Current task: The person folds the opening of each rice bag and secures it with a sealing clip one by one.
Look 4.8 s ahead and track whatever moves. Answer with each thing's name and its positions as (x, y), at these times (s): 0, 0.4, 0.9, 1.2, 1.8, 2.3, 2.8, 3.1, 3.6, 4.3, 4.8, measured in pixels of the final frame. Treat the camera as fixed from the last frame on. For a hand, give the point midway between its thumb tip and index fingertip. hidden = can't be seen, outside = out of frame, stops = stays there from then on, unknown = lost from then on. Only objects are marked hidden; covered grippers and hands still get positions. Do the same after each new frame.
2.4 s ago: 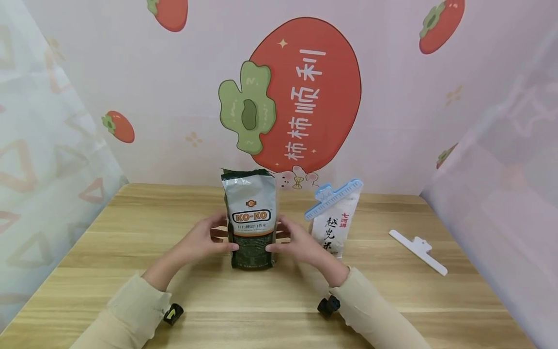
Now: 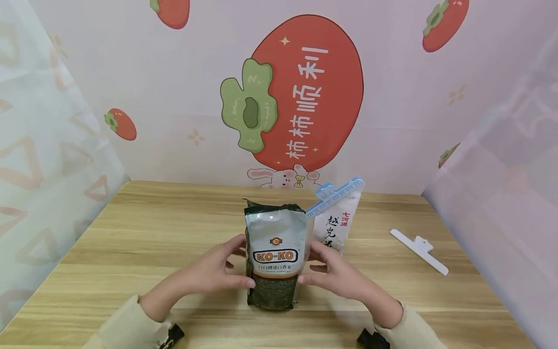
left hand: (256, 260) (252, 205) (286, 206) (288, 211) (291, 211) (290, 215) (287, 218) (286, 219) (285, 220) stops
right hand: (295, 261) (301, 231) (296, 211) (296, 213) (295, 217) (295, 218) (294, 220) (293, 221) (291, 223) (288, 225) (289, 231)

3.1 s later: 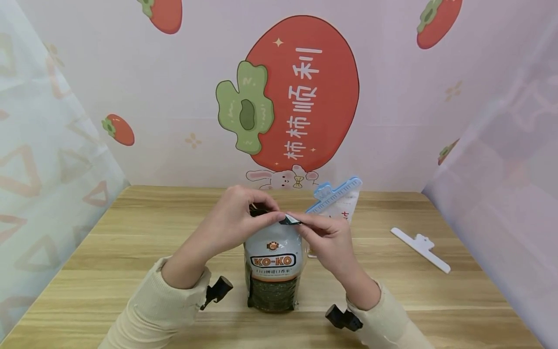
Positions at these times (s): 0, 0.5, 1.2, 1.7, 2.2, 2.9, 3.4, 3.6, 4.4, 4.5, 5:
right hand: (290, 222) (288, 224) (285, 227) (286, 232) (291, 237) (295, 236) (315, 228) (335, 223) (391, 202) (395, 203) (411, 208)

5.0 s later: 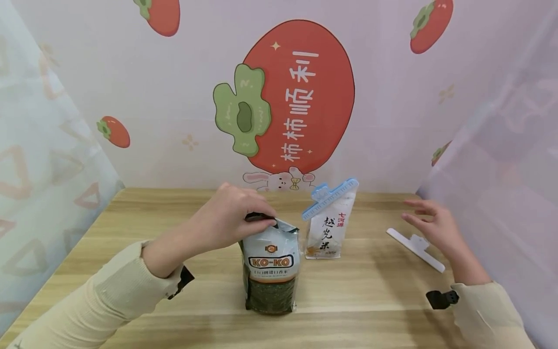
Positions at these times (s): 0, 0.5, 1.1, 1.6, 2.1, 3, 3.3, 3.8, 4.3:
white sealing clip: (417, 249) (417, 249) (417, 248) (418, 248) (417, 248) (413, 249) (406, 249) (386, 244) (361, 239)
right hand: (406, 209) (408, 221) (415, 239) (418, 244) (417, 244) (410, 244) (403, 245) (385, 240) (362, 238)

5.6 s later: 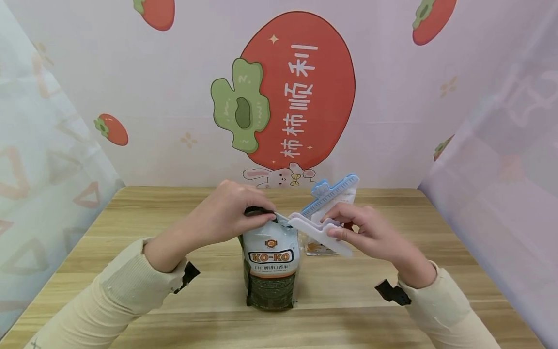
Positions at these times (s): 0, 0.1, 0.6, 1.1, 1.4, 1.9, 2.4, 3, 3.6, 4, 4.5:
white sealing clip: (322, 234) (320, 233) (313, 235) (312, 234) (311, 233) (303, 230) (299, 228) (289, 223) (279, 218) (279, 218) (277, 213)
left hand: (275, 221) (275, 221) (276, 223) (262, 220) (263, 220) (263, 220) (258, 222) (261, 220) (264, 220) (264, 221) (261, 215)
right hand: (327, 232) (325, 232) (316, 233) (315, 231) (313, 230) (305, 226) (303, 225) (292, 218) (283, 212) (282, 212) (291, 218)

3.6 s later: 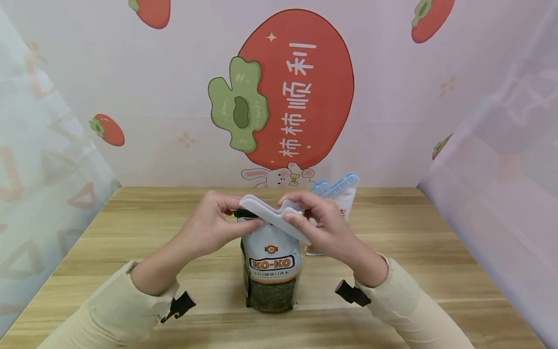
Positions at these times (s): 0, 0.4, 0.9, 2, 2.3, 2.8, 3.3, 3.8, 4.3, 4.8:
green and silver KO-KO rice bag: (272, 262) (272, 263) (269, 260) (269, 259) (268, 258) (264, 253) (258, 241) (253, 230) (250, 220) (248, 214)
white sealing clip: (278, 218) (278, 218) (275, 214) (276, 214) (276, 214) (271, 208) (263, 197) (258, 186) (256, 178) (254, 172)
left hand: (263, 221) (262, 221) (260, 216) (257, 264) (259, 263) (254, 259) (247, 251) (243, 240) (241, 230) (240, 222)
right hand: (282, 212) (281, 213) (290, 218) (287, 267) (281, 268) (275, 265) (269, 255) (264, 243) (263, 233) (261, 226)

